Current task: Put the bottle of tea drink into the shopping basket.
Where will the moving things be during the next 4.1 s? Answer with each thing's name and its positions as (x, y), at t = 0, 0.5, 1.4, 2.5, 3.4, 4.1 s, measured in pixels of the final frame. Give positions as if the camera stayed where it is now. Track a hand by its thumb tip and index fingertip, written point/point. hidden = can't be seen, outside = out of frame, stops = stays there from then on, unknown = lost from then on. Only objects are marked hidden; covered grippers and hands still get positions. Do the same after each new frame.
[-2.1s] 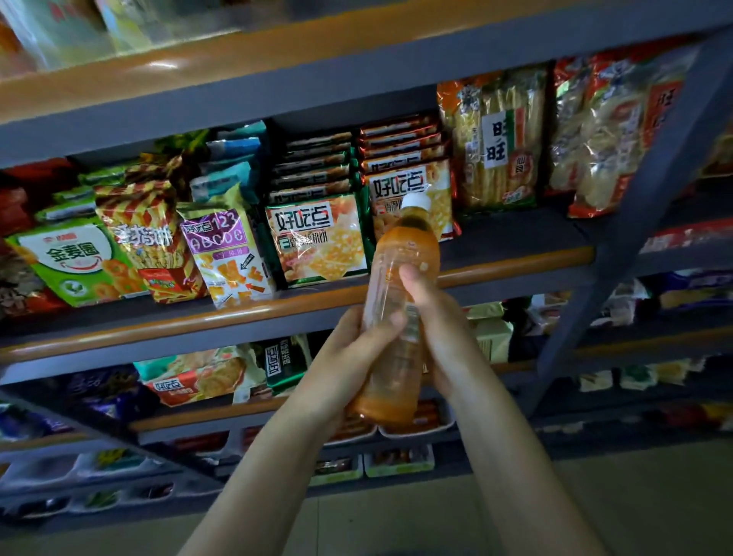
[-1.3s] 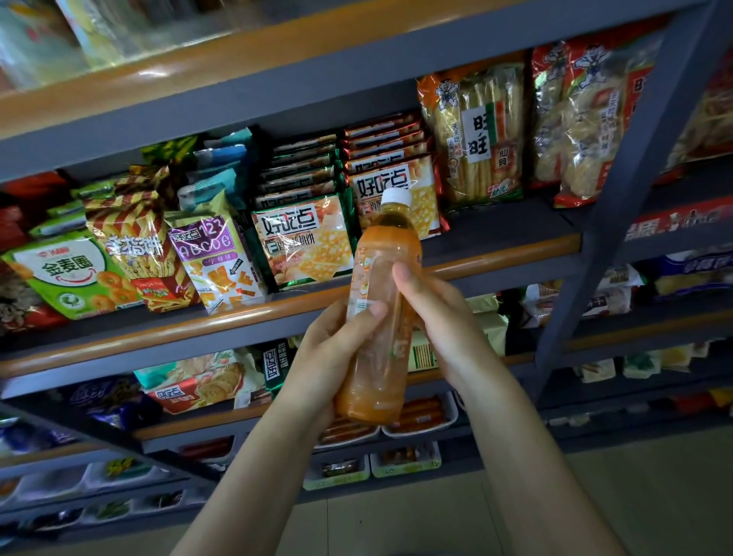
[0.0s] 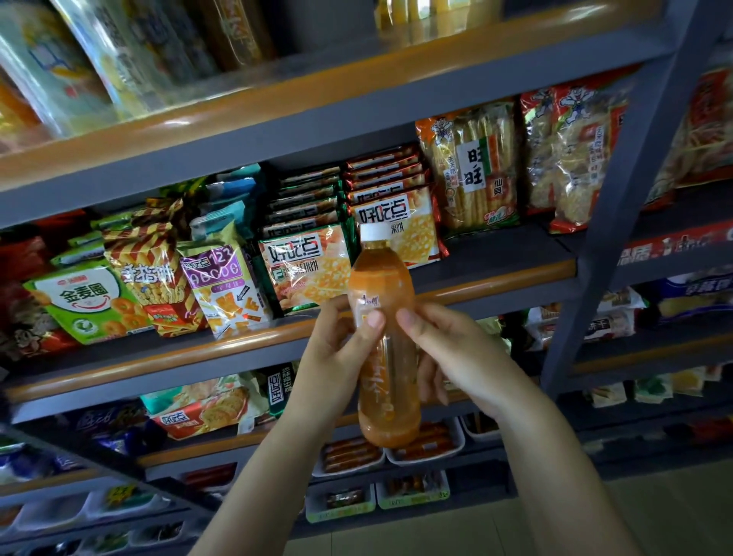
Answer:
orange-labeled tea bottle with white cap: (384, 338) (363, 363) outside outside outside outside
left hand: (380, 315)/(376, 301) (362, 344)/(368, 318) outside/(188, 468) outside outside (226, 74)/(203, 114)
right hand: (402, 310)/(380, 312) (378, 349)/(358, 336) (118, 510)/(145, 493) outside (91, 107)/(134, 42) outside

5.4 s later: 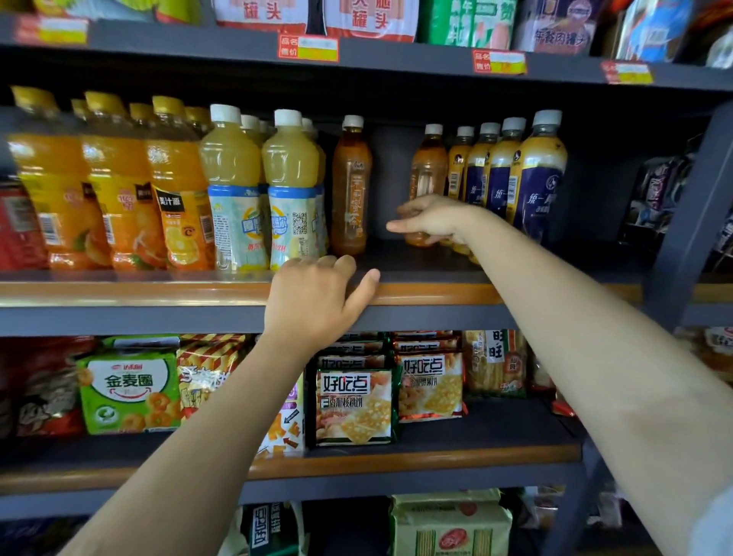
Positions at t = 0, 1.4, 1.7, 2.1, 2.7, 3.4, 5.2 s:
orange-labeled tea bottle with white cap: (350, 187) (370, 231) (253, 383) outside outside outside outside
left hand: (373, 268)/(338, 287) (329, 270)/(332, 250) (251, 467)/(207, 404) outside outside outside outside
right hand: (384, 225)/(399, 206) (332, 210)/(347, 223) (227, 378)/(231, 369) outside outside outside outside

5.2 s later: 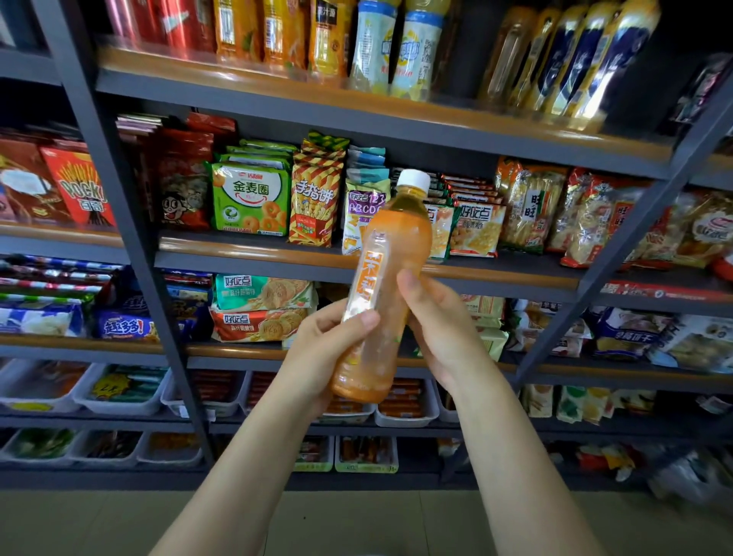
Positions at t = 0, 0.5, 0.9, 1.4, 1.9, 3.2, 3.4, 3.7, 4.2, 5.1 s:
orange-labeled tea bottle with white cap: (384, 289) (374, 299) (385, 299) (399, 300) (405, 305) (449, 224) (465, 221) (485, 176) outside (569, 27)
left hand: (388, 324)/(393, 314) (358, 286)/(380, 287) unknown

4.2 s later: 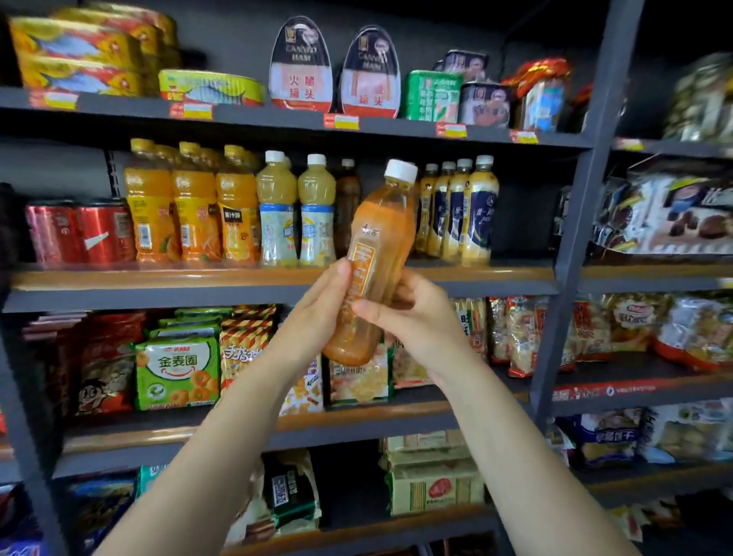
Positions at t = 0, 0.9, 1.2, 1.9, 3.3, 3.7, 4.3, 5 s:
orange-labeled tea bottle with white cap: (372, 266) (412, 210) (407, 210) (415, 208) (417, 198) stops
orange-labeled tea bottle with white cap: (346, 206) (346, 206) (346, 206) (346, 206) (349, 206) (365, 208) (379, 210) (262, 430)
left hand: (353, 257)/(374, 258) (363, 249)/(348, 269) (363, 249)/(348, 268) (362, 250)/(348, 269) (343, 237)/(317, 198) (343, 235)/(316, 197) (341, 237)/(328, 224) (254, 474)/(258, 437)
right hand: (354, 305)/(365, 279) (397, 228)/(419, 222) (397, 228)/(420, 213) (392, 228)/(402, 219) (339, 209)/(350, 207) (349, 212)/(366, 210) (348, 193)/(354, 203) (264, 407)/(259, 409)

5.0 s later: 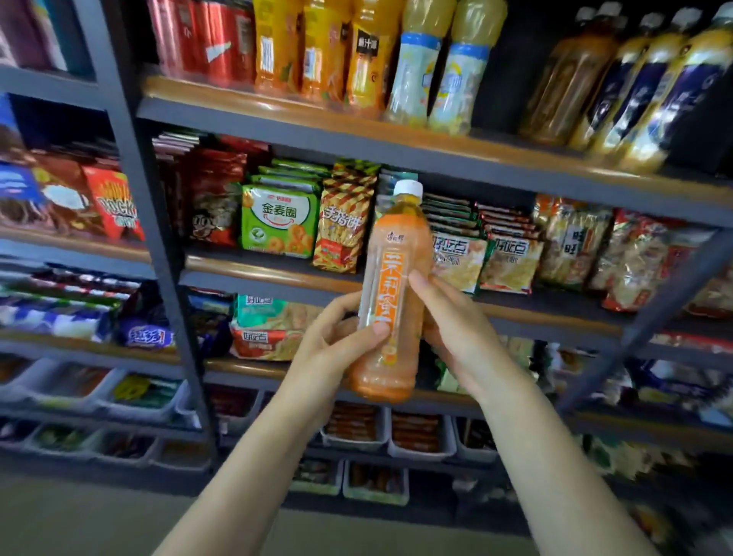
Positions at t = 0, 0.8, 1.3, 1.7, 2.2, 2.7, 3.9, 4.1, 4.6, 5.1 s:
orange-labeled tea bottle with white cap: (393, 293) (450, 392) (589, 390) (662, 386) (697, 384) (711, 388) outside outside outside (703, 389)
left hand: (383, 330)/(382, 299) (438, 392)/(427, 395) (561, 388)/(543, 404) (610, 387)/(601, 393) (660, 386)/(627, 377) (645, 378)/(624, 369) (687, 396)/(677, 408) (661, 376)/(674, 399) (698, 403)/(651, 394) (655, 383)/(627, 356)
right hand: (406, 271)/(386, 274) (439, 376)/(434, 387) (563, 375)/(537, 389) (636, 374)/(601, 374) (650, 370)/(625, 374) (675, 367)/(628, 369) (678, 400)/(676, 389) (679, 402)/(680, 390) (679, 414)/(671, 401) (652, 392)/(611, 373)

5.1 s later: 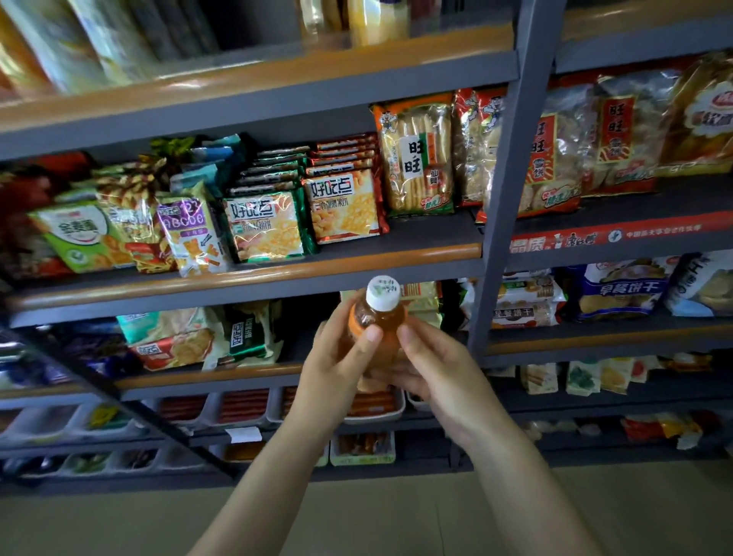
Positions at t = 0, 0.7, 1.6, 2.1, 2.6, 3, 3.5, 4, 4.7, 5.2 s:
orange-labeled tea bottle with white cap: (377, 327) (363, 321) (354, 345) (359, 306) (349, 277) (325, 127) outside outside outside outside
left hand: (383, 323)/(377, 292) (366, 342)/(356, 287) (340, 304)/(331, 289) (360, 309)/(354, 262) (347, 280)/(343, 236) (342, 175)/(347, 137) outside (208, 49)/(215, 89) (205, 48)/(209, 88) (143, 68)/(135, 56)
right hand: (399, 331)/(379, 316) (388, 330)/(374, 299) (351, 340)/(355, 294) (374, 289)/(359, 261) (360, 268)/(360, 230) (339, 172)/(327, 136) (240, 21)/outside outside (296, 1)/outside outside

